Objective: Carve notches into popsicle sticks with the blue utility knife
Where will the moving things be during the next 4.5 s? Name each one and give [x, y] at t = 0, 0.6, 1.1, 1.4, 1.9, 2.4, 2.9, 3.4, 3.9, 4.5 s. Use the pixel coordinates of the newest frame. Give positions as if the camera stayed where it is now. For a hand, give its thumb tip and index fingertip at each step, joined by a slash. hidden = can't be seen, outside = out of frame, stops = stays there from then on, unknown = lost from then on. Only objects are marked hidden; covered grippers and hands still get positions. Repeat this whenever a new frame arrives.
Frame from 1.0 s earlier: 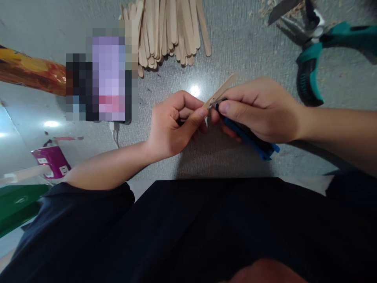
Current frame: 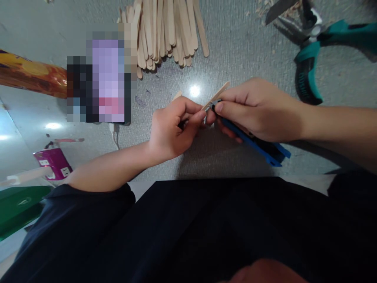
blue utility knife: [247, 138] [244, 137] [242, 132] [236, 126] [233, 133] [234, 136] [238, 129] [239, 125] [242, 117] [240, 132]
left hand: [210, 114]/[200, 120] [211, 112]/[200, 119] [212, 110]/[201, 116] [210, 108]/[200, 113] [214, 109]/[204, 113] [214, 108]/[200, 115] [201, 99]/[192, 100] [201, 105]/[199, 107] [211, 114]/[204, 124] [211, 110]/[205, 113]
right hand: [202, 111]/[213, 127] [212, 108]/[216, 128] [211, 108]/[218, 129] [209, 99]/[217, 119] [211, 105]/[221, 126] [207, 112]/[219, 129] [217, 100]/[224, 121] [210, 99]/[228, 120] [220, 90]/[231, 108] [209, 105]/[217, 120]

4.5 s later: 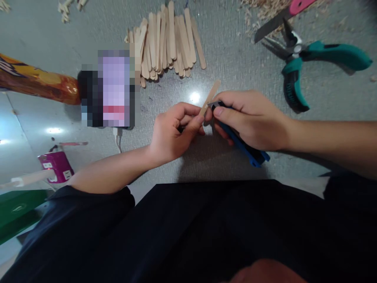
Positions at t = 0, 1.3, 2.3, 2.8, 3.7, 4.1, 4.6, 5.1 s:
wooden popsicle stick: [206, 106] [206, 111] [203, 109] [203, 121] [202, 121] [202, 121] [202, 121] [205, 128]
blue utility knife: [236, 136] [239, 141] [246, 136] [221, 118] hidden hidden hidden hidden
left hand: [208, 116]/[203, 118] [207, 121]/[200, 125] [199, 111]/[198, 121] [198, 119]/[193, 126] [196, 118]/[193, 128] [195, 118]/[194, 128] [198, 118]/[196, 126] [199, 116]/[204, 118]
right hand: [207, 111]/[214, 124] [207, 118]/[220, 131] [212, 112]/[223, 125] [215, 125]/[232, 121] [212, 127]/[235, 126] [221, 118]/[218, 121] [222, 118]/[220, 124] [208, 126]/[215, 123]

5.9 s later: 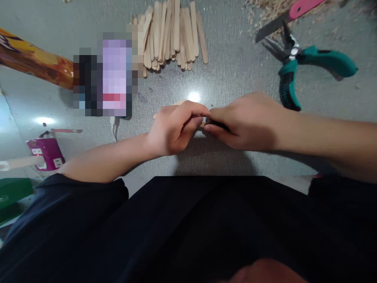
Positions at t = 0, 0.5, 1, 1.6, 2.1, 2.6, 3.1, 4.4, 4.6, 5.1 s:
wooden popsicle stick: [203, 124] [205, 120] [198, 110] [197, 100] [189, 87] [198, 96] [201, 103] [202, 96] [201, 96] [201, 103]
blue utility knife: [219, 124] [221, 123] [233, 103] [226, 117] [222, 117] [224, 126] [230, 135] [239, 122] [236, 125] [236, 134]
right hand: [205, 126]/[211, 126] [202, 125]/[213, 130] [209, 108]/[212, 106] [198, 109]/[207, 117] [202, 112]/[207, 107] [201, 111]/[204, 114] [204, 115]/[210, 120] [197, 113]/[209, 119] [198, 111]/[211, 118] [196, 114]/[208, 119]

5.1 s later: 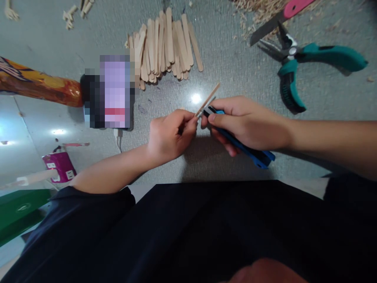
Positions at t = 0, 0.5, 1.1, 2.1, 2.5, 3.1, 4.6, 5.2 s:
wooden popsicle stick: [200, 111] [202, 110] [199, 106] [200, 104] [200, 107] [199, 104] [196, 104] [198, 109]
blue utility knife: [237, 141] [240, 142] [236, 141] [235, 135] [234, 136] [234, 133] [233, 102] [222, 113]
left hand: [199, 119]/[194, 124] [204, 116]/[195, 125] [205, 111]/[195, 121] [205, 110]/[197, 119] [201, 112]/[198, 119] [202, 110]/[197, 117] [195, 105]/[189, 117] [195, 112]/[192, 121]
right hand: [195, 122]/[207, 127] [194, 124]/[211, 131] [194, 128]/[205, 133] [198, 122]/[209, 128] [197, 119]/[211, 126] [196, 117]/[209, 124] [207, 111]/[216, 98] [209, 122]/[210, 107]

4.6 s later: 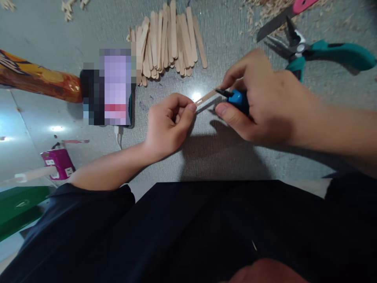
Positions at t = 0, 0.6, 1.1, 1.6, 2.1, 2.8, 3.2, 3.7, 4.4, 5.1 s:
wooden popsicle stick: [199, 101] [201, 107] [201, 106] [199, 106] [199, 107] [197, 111] [190, 105] [199, 112] [203, 112] [201, 110]
blue utility knife: [238, 100] [225, 112] [219, 114] [223, 113] [229, 107] [237, 115] [236, 119] [229, 133] [243, 139] [238, 137]
left hand: [198, 102]/[192, 115] [198, 110]/[194, 119] [198, 109]/[191, 120] [196, 108]/[192, 118] [195, 107]/[190, 118] [211, 122]/[203, 121] [202, 109]/[192, 120] [201, 119]/[195, 127] [207, 122]/[199, 129] [206, 117]/[199, 123]
right hand: [211, 109]/[220, 96] [211, 121]/[212, 105] [214, 115]/[217, 108] [211, 120]/[215, 106] [212, 115]/[216, 97] [194, 129]/[214, 126] [201, 116]/[218, 124] [202, 126]/[214, 128] [198, 126]/[215, 132] [199, 120]/[214, 128]

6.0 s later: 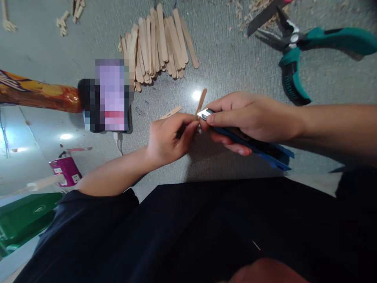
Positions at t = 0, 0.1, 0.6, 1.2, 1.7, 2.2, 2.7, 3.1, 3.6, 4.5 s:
wooden popsicle stick: [197, 115] [196, 115] [198, 119] [194, 112] [196, 110] [198, 120] [204, 134] [204, 138] [208, 139] [209, 139]
blue utility knife: [244, 140] [244, 140] [240, 147] [238, 138] [229, 132] [228, 122] [230, 134] [234, 137] [231, 140] hidden
left hand: [202, 125]/[198, 128] [202, 125]/[198, 127] [200, 128]/[199, 127] [200, 120]/[193, 126] [193, 117]/[191, 125] [201, 126]/[194, 135] [206, 140]/[197, 147] [201, 139]/[194, 151] [199, 141]/[197, 152] [202, 142]/[197, 147]
right hand: [192, 126]/[211, 133] [192, 125]/[211, 132] [198, 127]/[220, 136] [192, 121]/[208, 130] [194, 122]/[205, 130] [206, 128]/[202, 137] [210, 139]/[207, 143] [211, 140]/[211, 142] [211, 145]/[213, 149] [215, 144]/[216, 145]

